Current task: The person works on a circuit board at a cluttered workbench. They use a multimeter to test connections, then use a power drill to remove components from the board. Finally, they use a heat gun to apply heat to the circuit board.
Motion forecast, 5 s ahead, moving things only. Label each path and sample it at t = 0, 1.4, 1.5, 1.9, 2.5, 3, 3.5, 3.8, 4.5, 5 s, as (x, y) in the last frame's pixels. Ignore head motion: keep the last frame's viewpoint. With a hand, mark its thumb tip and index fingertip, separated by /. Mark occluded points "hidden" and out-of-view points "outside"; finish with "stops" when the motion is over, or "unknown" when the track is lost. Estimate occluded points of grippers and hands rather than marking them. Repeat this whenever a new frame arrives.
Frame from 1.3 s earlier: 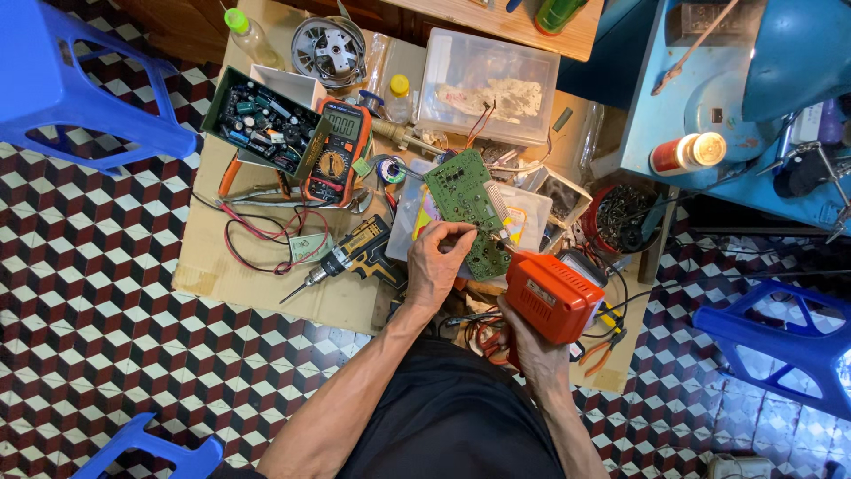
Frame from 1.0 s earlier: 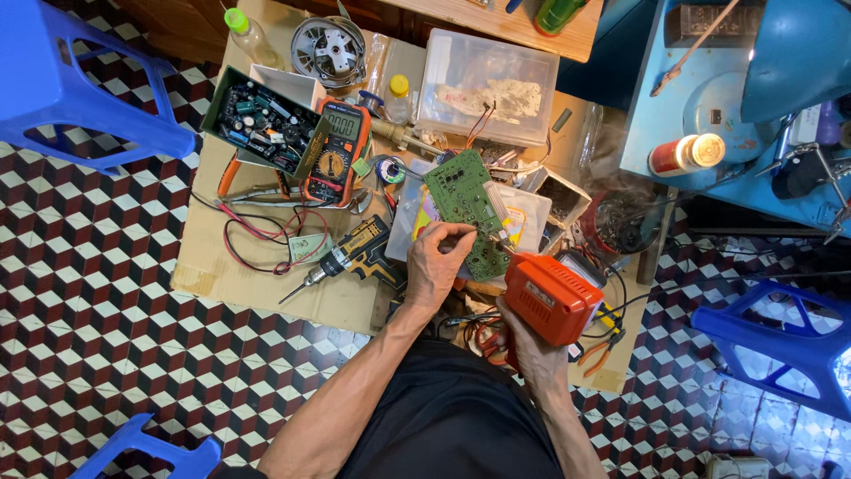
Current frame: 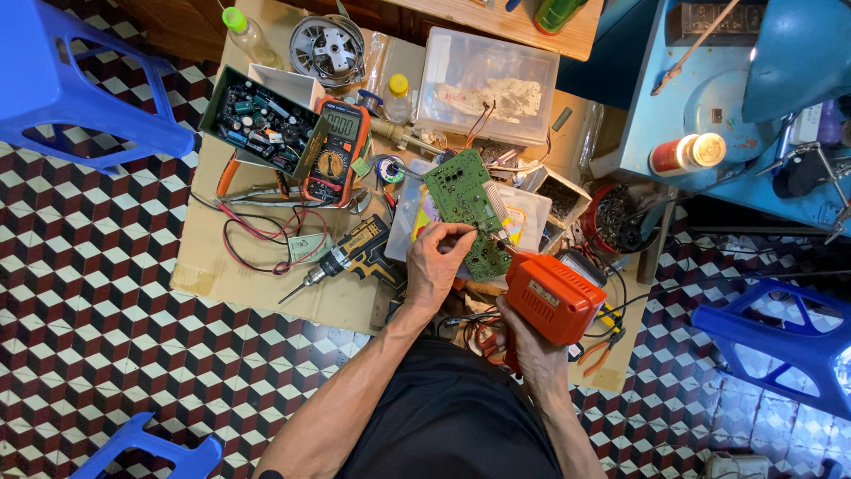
red soldering gun: (552, 298) (552, 295) (551, 293) (550, 294) (550, 293) (549, 292) (596, 321) (621, 347) (631, 363) (591, 259)
short piece of thin wire: (480, 233) (478, 228) (478, 228) (478, 229) (477, 229) (476, 229) (457, 220) (547, 229) (548, 151) (543, 148)
left hand: (472, 236)/(469, 233) (469, 231)/(466, 227) (470, 231)/(467, 228) (471, 232)/(469, 229) (471, 231)/(469, 228) (470, 232)/(467, 228) (455, 222)/(453, 219) (552, 241)/(547, 230) (579, 200)/(567, 195) (418, 225)/(416, 218)
right hand: (504, 305)/(505, 302) (503, 302)/(505, 297) (502, 302)/(504, 297) (501, 300)/(504, 294) (501, 300)/(502, 297) (502, 301)/(502, 298) (540, 318)/(537, 312) (571, 334)/(568, 327) (587, 344)/(581, 337) (556, 263)/(552, 267)

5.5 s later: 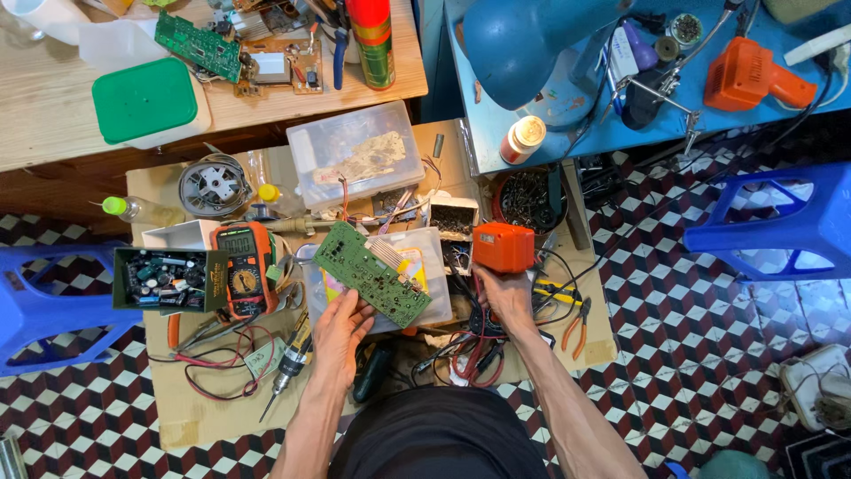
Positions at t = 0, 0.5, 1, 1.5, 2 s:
red soldering gun: (503, 249) (516, 256) (540, 310) (536, 323) (501, 331)
left hand: (350, 295)/(357, 293) (366, 289)/(373, 287) (375, 291)/(383, 289) (374, 294)/(382, 291) (374, 298)/(384, 298)
right hand: (475, 268)/(482, 278) (483, 273)/(486, 280) (493, 317)/(495, 310) (489, 333)/(490, 324) (457, 350)/(456, 342)

